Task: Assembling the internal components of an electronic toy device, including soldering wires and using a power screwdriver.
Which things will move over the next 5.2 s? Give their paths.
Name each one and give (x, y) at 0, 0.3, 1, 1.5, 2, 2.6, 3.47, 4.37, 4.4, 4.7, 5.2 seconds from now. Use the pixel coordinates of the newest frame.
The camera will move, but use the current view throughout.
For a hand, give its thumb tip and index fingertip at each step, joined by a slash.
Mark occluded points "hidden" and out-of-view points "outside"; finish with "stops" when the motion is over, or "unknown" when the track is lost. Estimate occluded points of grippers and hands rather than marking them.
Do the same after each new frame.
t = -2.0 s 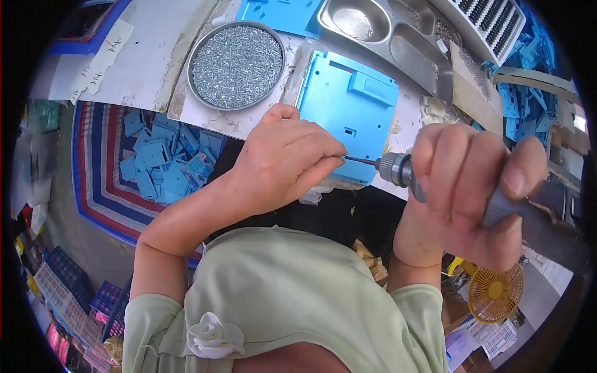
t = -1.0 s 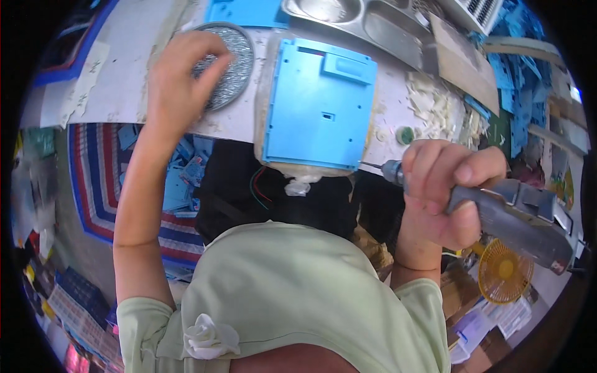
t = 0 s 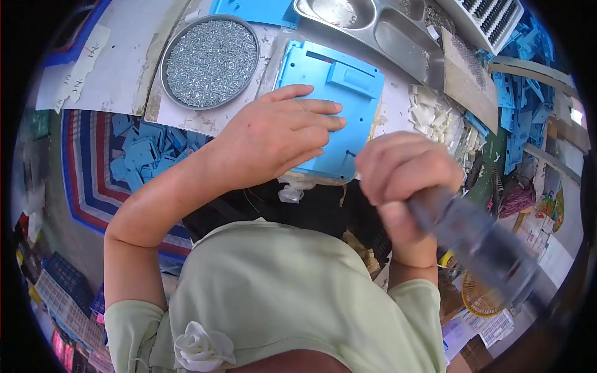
gray power screwdriver: (466, 238) (483, 189) (522, 97) (469, 171) (474, 180) (491, 163) (472, 29) (456, 106) (452, 107) (445, 127) (424, 147)
left hand: (316, 152)/(326, 142) (316, 154)/(327, 143) (315, 151)/(316, 145) (305, 134)/(308, 128) (308, 133)/(311, 126) (287, 120)/(287, 104) (235, 73)/(225, 73) (267, 116)/(259, 109) (267, 118)/(258, 111) (231, 105)/(229, 99) (253, 134)/(250, 117)
right hand: (398, 208)/(412, 183) (407, 151)/(420, 143) (490, 75)/(476, 55) (426, 206)/(417, 140) (428, 205)/(431, 142) (482, 186)/(458, 108) outside (390, 107)/(292, 28) (374, 106)/(284, 33) (303, 112)/(288, 71) (265, 165)/(266, 110)

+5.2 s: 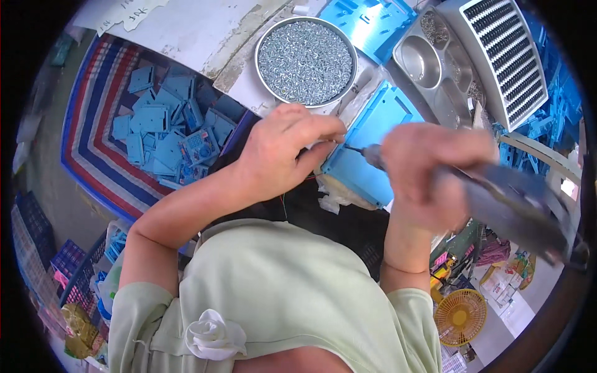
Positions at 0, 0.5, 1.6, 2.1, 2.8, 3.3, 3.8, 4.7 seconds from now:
gray power screwdriver: (485, 198) (469, 230) (489, 212) (492, 246) (520, 222) (532, 188) (563, 114) (563, 114)
open blue toy casing with circuit board: hidden hidden hidden hidden hidden hidden (459, 119) (392, 150)
left hand: (326, 144)/(339, 130) (311, 155)/(347, 126) (365, 160)/(388, 152) (393, 129)/(418, 113) (134, 99)/(132, 97) unknown
right hand: (447, 190)/(437, 156) (435, 245)/(430, 193) (479, 189)/(481, 176) (485, 234)/(484, 212) (513, 209)/(509, 190) (522, 183)/(536, 168) (468, 129)/(434, 98) (401, 188)/(406, 180)

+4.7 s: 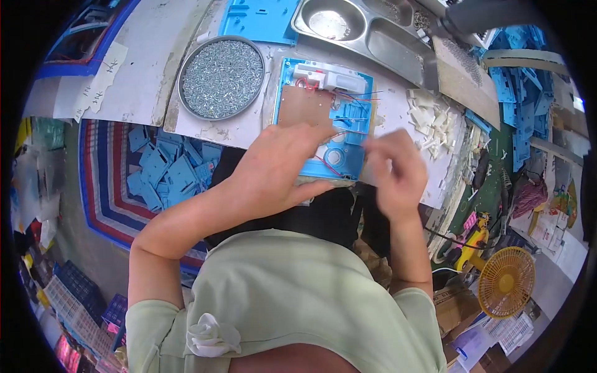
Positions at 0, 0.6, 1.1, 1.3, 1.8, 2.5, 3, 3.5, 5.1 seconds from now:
small round black speaker: hidden hidden hidden hidden hidden (480, 30) (328, 159) stops
white plastic lever: hidden hidden hidden hidden hidden hidden hidden (421, 117) (399, 139)
left hand: (324, 180)/(333, 157) (269, 185)/(265, 183) (276, 184)/(277, 172) (274, 186)/(277, 177) (257, 184)/(260, 175) (263, 175)/(265, 167) (265, 177)/(269, 166) (261, 183)/(268, 170) (355, 75)/(357, 64)
right hand: (366, 155)/(365, 145) (295, 182)/(293, 159) (307, 189)/(302, 166) (442, 47)/(440, 44) (451, 13)/(450, 7) (475, 35)/(477, 29) (339, 161)/(337, 153) (411, 125)/(415, 112) (396, 144)/(403, 131)

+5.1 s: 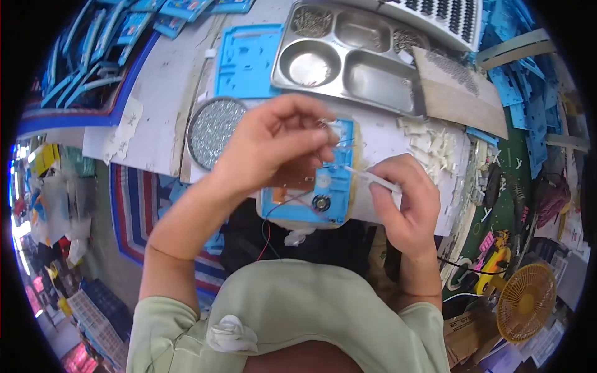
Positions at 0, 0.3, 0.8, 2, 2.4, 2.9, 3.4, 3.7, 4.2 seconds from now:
white plastic lever: (375, 180) (322, 198) (375, 240) (339, 185) (335, 182) stops
small silver motor: hidden hidden hidden hidden hidden hidden hidden (401, 164) (417, 178)
left hand: (322, 126)/(325, 113) (300, 190)/(299, 179) (332, 167)/(334, 159) (311, 168)/(309, 163) (315, 172)/(312, 166) (301, 165)/(300, 162) (301, 167)/(301, 159) (393, 179)/(392, 164) (410, 180)/(417, 164)
right hand: (375, 185)/(377, 172) (346, 211)/(330, 193) (383, 255)/(365, 234) (357, 197)/(354, 184) (351, 191)/(348, 178) (336, 199)/(340, 172) (464, 172)/(483, 161) (384, 188)/(412, 159) (415, 191)/(422, 170)

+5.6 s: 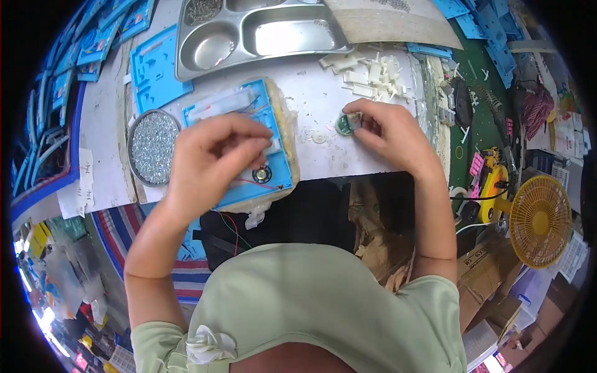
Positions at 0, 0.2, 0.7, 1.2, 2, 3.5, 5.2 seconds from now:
small silver motor: (354, 121) (352, 122) (287, 173) (285, 181) (290, 179) (273, 120) hidden
left hand: (260, 145)/(265, 137) (258, 177)/(260, 170) (283, 199)/(268, 173) (272, 189)/(263, 172) (252, 185)/(247, 166) (230, 173)/(228, 156) (226, 168)/(220, 153)
right hand: (361, 130)/(350, 111) (360, 122)/(344, 106) (291, 191)/(272, 160) (288, 188)/(277, 166) (297, 182)/(292, 171) (280, 131)/(271, 112) (244, 131)/(225, 125)

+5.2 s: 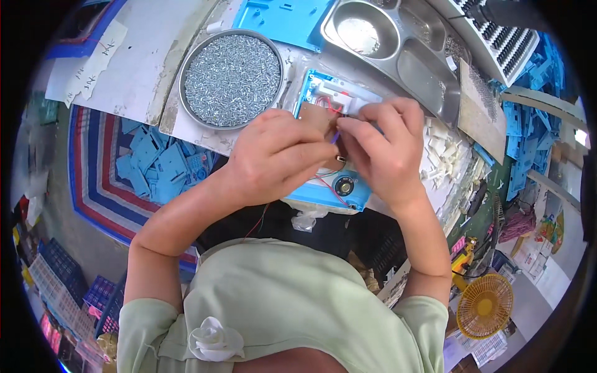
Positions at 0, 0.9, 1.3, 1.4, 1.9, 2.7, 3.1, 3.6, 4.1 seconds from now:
black-handled soldering iron: hidden hidden hidden hidden hidden (494, 227) (461, 258) (406, 220) (400, 216)
left hand: (310, 159)/(328, 146) (322, 108)/(333, 92) (366, 135)/(379, 128) (367, 134)/(371, 130) (367, 135)/(368, 131) (360, 149)/(369, 144) (356, 147)/(364, 142) stops
right hand: (349, 135)/(347, 121) (373, 137)/(381, 134) (379, 141)/(390, 137) (381, 141)/(391, 136) (375, 143)/(384, 138) (496, 243)/(495, 233) (464, 254)/(470, 249) (391, 212)/(412, 204) (385, 206)/(407, 202)

